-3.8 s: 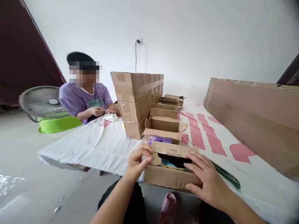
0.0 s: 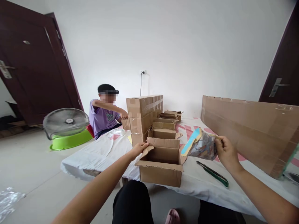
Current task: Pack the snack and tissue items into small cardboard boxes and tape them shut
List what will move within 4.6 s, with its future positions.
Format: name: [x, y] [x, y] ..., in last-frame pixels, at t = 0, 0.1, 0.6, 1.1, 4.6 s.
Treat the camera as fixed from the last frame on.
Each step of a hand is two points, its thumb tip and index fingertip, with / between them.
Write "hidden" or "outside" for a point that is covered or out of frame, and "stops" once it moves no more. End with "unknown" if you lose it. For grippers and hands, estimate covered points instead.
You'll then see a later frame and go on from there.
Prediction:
small open cardboard box: [161, 166] [161, 165] [164, 172] [164, 172] [164, 131]
colorful snack bag: [201, 145] [200, 148] [188, 142] [183, 130] hidden
left hand: [151, 143]/[149, 147] [149, 141]/[146, 145] [184, 145]/[182, 135] [181, 133]/[174, 123] [161, 155]/[160, 158]
right hand: [215, 139]/[214, 141] [216, 141]/[214, 143] [201, 130]/[199, 130] [195, 133]/[192, 125] [179, 120]/[180, 119]

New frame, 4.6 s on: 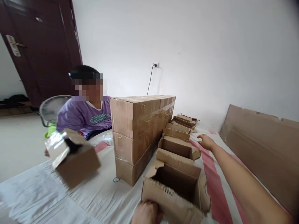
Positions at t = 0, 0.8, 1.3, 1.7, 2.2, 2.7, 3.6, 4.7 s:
left hand: [159, 210]/[157, 213] outside outside/[157, 216] outside/[146, 223] outside/[149, 211] outside/[149, 217] [144, 223]/[146, 207] outside/[154, 205]
right hand: [196, 140]/[197, 138] outside outside outside/[190, 217] outside/[179, 218] outside outside outside

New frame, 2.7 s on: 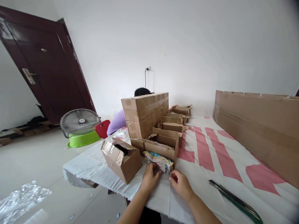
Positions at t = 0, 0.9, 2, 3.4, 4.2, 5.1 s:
colorful snack bag: [159, 162] [157, 162] [158, 160] [160, 148] stops
small taped cardboard box: [122, 159] [122, 159] [122, 159] [122, 159] [125, 161] [180, 179]
left hand: [158, 171]/[157, 167] [154, 169]/[154, 161] [160, 175]/[159, 161] [163, 193]/[165, 180] [114, 145]/[116, 144] [157, 164]/[161, 157]
right hand: [171, 177]/[170, 176] [171, 180]/[168, 180] [170, 181]/[168, 182] [171, 180]/[169, 184] [171, 181]/[170, 185] [199, 158]/[195, 159]

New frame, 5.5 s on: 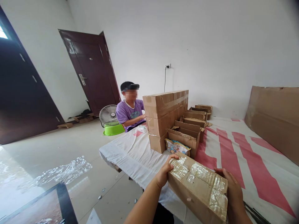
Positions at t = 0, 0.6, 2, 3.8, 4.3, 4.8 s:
green utility knife: [256, 215] [256, 215] [256, 215] [256, 215] [256, 215] outside
left hand: [173, 168]/[177, 158] [175, 171]/[178, 160] [175, 170]/[179, 160] [175, 169]/[178, 159] [174, 174]/[178, 160] [173, 174]/[177, 160]

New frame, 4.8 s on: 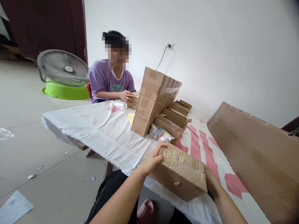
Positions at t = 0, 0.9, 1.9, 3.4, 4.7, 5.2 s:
green utility knife: [211, 195] [175, 151] [220, 204] [216, 204] stops
left hand: [163, 159]/[167, 147] [164, 158]/[168, 145] [165, 157]/[168, 144] [165, 157]/[166, 142] [166, 154]/[171, 150] [169, 156]/[172, 157]
right hand: [193, 168]/[192, 167] [185, 152]/[177, 146] [216, 199]/[208, 188] [178, 154]/[177, 156] [180, 153]/[179, 158] [184, 159]/[183, 164]

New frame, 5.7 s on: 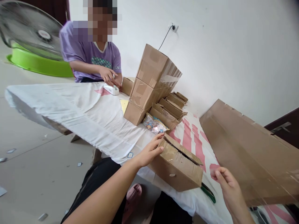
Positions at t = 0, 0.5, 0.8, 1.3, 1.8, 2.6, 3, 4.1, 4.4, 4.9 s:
green utility knife: [208, 192] [208, 192] [208, 192] [208, 192] [208, 192] [208, 192] [211, 190] [188, 177] [185, 179] [177, 174]
left hand: [166, 147]/[170, 143] [167, 146]/[171, 142] [166, 145]/[170, 145] [165, 146]/[170, 144] [162, 143]/[169, 141] [170, 162]/[171, 144] [171, 161]/[172, 150] [171, 160]/[171, 146] [172, 160]/[172, 148] [172, 157]/[172, 148]
right hand: [216, 170]/[215, 173] [208, 209]/[212, 209] [214, 177]/[213, 175] [180, 149]/[177, 147] [175, 150]/[175, 152] [197, 167]/[197, 169] [206, 173]/[205, 168] [177, 170]/[172, 157] [177, 172]/[173, 158] [173, 169]/[174, 156]

